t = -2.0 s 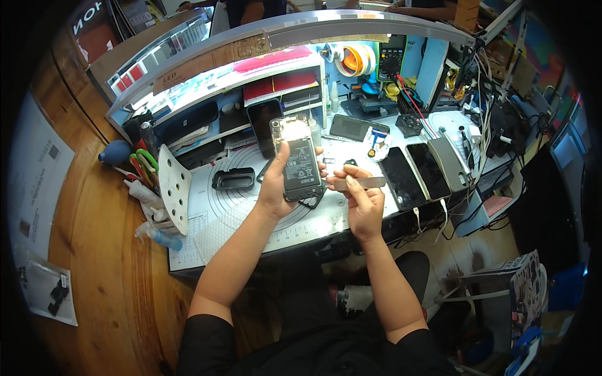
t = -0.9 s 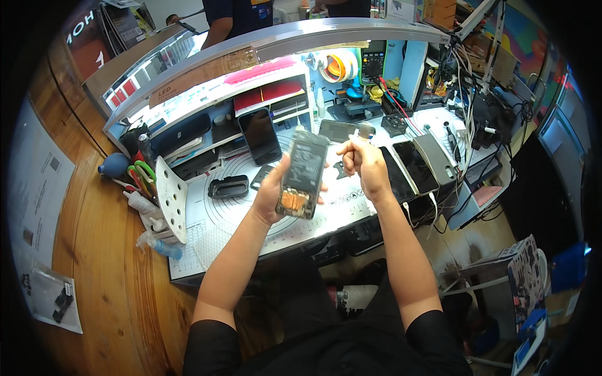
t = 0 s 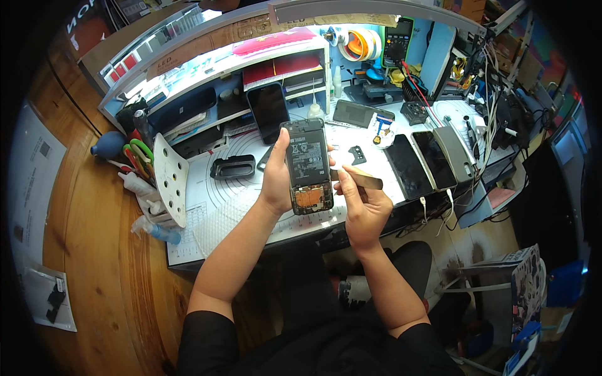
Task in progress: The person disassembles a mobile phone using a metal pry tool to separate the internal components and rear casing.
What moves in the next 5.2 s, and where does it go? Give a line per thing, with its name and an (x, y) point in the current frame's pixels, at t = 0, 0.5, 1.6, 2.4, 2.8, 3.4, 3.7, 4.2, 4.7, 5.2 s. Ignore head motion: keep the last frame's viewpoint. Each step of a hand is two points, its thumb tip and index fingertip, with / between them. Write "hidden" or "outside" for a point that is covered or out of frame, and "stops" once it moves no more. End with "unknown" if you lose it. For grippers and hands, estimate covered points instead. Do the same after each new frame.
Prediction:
flat metal pry tool: (358, 178) (350, 177) (352, 157) (353, 157) (356, 158) (354, 158) (357, 162) (351, 168) (339, 166) (341, 165)
right hand: (343, 177)/(343, 166) (338, 175)/(339, 168) (338, 155)/(334, 150) (349, 155)/(344, 157) (356, 156)/(352, 162) (361, 155)/(355, 163) (355, 159)/(349, 162) (349, 164)/(345, 165) (339, 166)/(335, 172) (353, 164)/(345, 170)

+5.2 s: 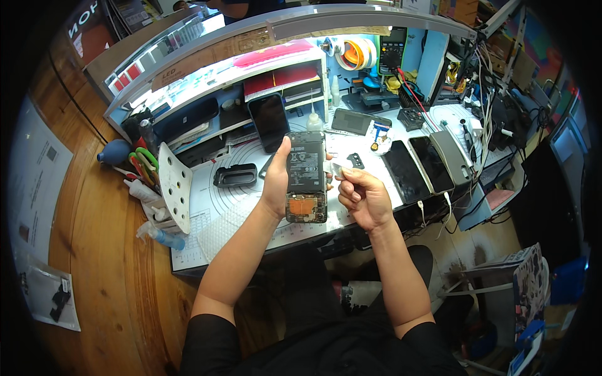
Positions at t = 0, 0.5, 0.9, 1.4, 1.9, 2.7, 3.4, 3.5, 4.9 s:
opened smartphone body: (306, 177) (305, 177) (307, 178) (320, 183) (326, 178) (313, 175) stops
flat metal pry tool: (340, 172) (337, 176) (336, 176) (345, 183) (343, 186) (340, 182) (333, 195) (331, 194) hidden
black phone battery: (306, 170) (305, 170) (308, 171) (320, 175) (324, 174) (311, 169) (312, 177) stops
left hand: (281, 137)/(323, 145) (281, 138)/(318, 142) (290, 139)/(323, 147) (331, 167)/(307, 132) (334, 193)/(303, 126) (324, 189)/(289, 122) (324, 198)/(299, 132) (321, 198)/(297, 131) (325, 201)/(289, 125)
right hand: (351, 170)/(343, 176) (345, 174)/(338, 181) (340, 177)/(337, 182) (344, 187)/(341, 187) (355, 195)/(348, 189) (346, 190)/(345, 183) (345, 208)/(341, 198) (343, 207)/(338, 196) (339, 205)/(339, 200)

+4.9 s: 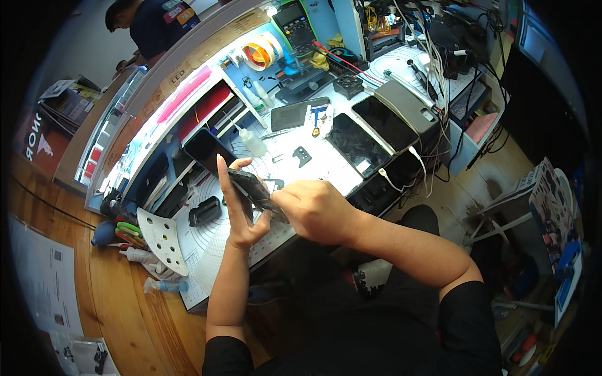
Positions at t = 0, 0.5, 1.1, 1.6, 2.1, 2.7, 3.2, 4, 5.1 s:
opened smartphone body: (256, 193) (263, 184) (256, 176) (263, 180) (234, 175) (205, 176) (236, 181) (244, 188) (280, 212)
flat metal pry tool: hidden hidden hidden (284, 162) (326, 133) (298, 147) (278, 158) (324, 170) (324, 170)
black phone battery: (251, 192) (249, 189) (237, 187) (256, 172) (294, 141) (244, 184) hidden hidden (239, 184)
black plastic phone midframe: (226, 197) (226, 197) (226, 197) (226, 197) (226, 197) (226, 197) (226, 197) (256, 196) (251, 180)
left hand: (275, 209)/(215, 155) (270, 206)/(222, 151) (258, 186)/(223, 148) (241, 165)/(259, 148) (204, 168)/(233, 146) (177, 178)/(197, 150) (217, 169)/(237, 161) (227, 166)/(236, 159) (281, 190)/(283, 186)
right hand: (289, 209)/(286, 205) (288, 189)/(284, 182) (262, 198)/(264, 189) (282, 170)/(281, 174) (316, 141)/(318, 149) (250, 186)/(264, 184) (289, 162)/(293, 160) (286, 207)/(281, 203) (306, 150)/(300, 147)

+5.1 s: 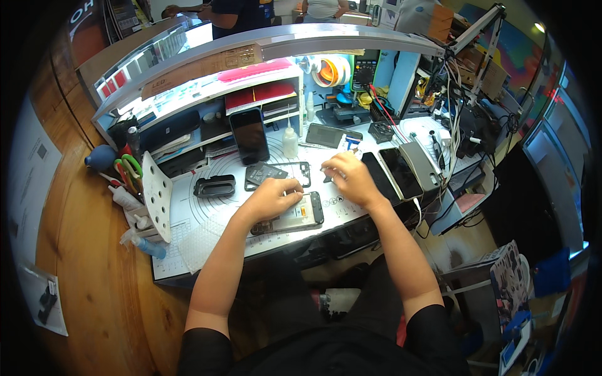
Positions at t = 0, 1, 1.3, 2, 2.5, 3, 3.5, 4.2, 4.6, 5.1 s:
flat metal pry tool: (349, 191) (349, 191) (349, 191) (349, 191) (347, 181) (346, 209) (342, 206) (345, 202) (335, 191) (333, 194)
silver electric screwdriver: (417, 141) (419, 127) (397, 132) (426, 140) (420, 142) stops
left hand: (300, 195)/(300, 192) (301, 202)/(300, 200) (298, 202)/(298, 200) (300, 200)/(307, 192) (306, 202)/(310, 186) (311, 213)/(311, 187) (310, 214)/(306, 190) (301, 188)/(300, 184) (301, 193)/(305, 180) (299, 197)/(308, 188)
right hand: (333, 170)/(329, 165) (421, 140)/(422, 131) (400, 144)/(404, 135) (430, 143)/(431, 136) (359, 196)/(360, 194) (335, 208)/(338, 204) (332, 212)/(333, 206) (332, 204)/(332, 195) (322, 196)/(321, 190) (321, 199)/(320, 192)

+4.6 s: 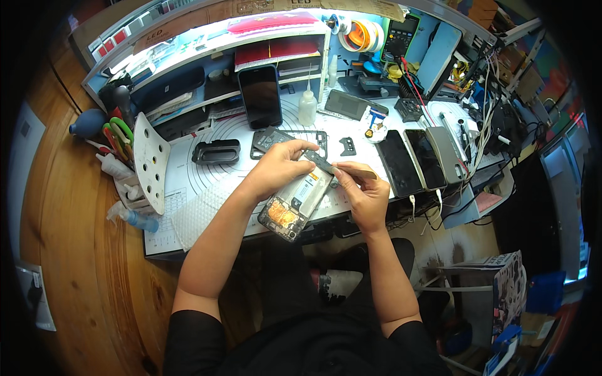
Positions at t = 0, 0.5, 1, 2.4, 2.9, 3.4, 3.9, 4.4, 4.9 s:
opened smartphone body: (297, 196) (298, 200) (297, 200) (300, 202) (308, 203) (308, 203) (309, 197) (306, 194) (301, 188)
flat metal pry tool: (355, 171) (352, 174) hidden (345, 179) (344, 178) (328, 195) (346, 177) (357, 159) (371, 162)
left hand: (312, 167)/(318, 152) (310, 172)/(321, 162) (309, 172)/(320, 164) (312, 173)/(322, 165) (313, 175)/(322, 166) (313, 175)/(321, 165) (317, 167)/(324, 153) (316, 165)/(322, 150) (314, 157)/(320, 140)

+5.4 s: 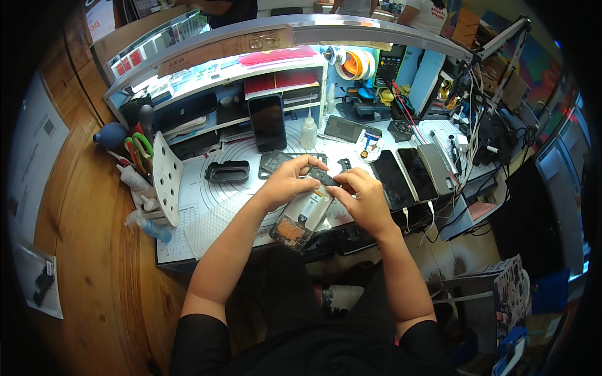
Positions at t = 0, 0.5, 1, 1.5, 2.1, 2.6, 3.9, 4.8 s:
opened smartphone body: (304, 210) (305, 207) (306, 205) (308, 204) (312, 204) (311, 206) (302, 226) (299, 228)
left hand: (318, 184)/(325, 170) (318, 180)/(324, 163) (317, 176)/(324, 162) (319, 177)/(325, 157) (319, 187)/(327, 165) (316, 192)/(320, 167) (305, 215)/(304, 202) (312, 214)/(312, 199)
right hand: (332, 190)/(337, 182) (332, 185)/(339, 176) (334, 178)/(340, 168) (336, 182)/(339, 175) (339, 196)/(340, 190) (334, 204)/(337, 197) (327, 217)/(329, 211) (331, 219)/(331, 211)

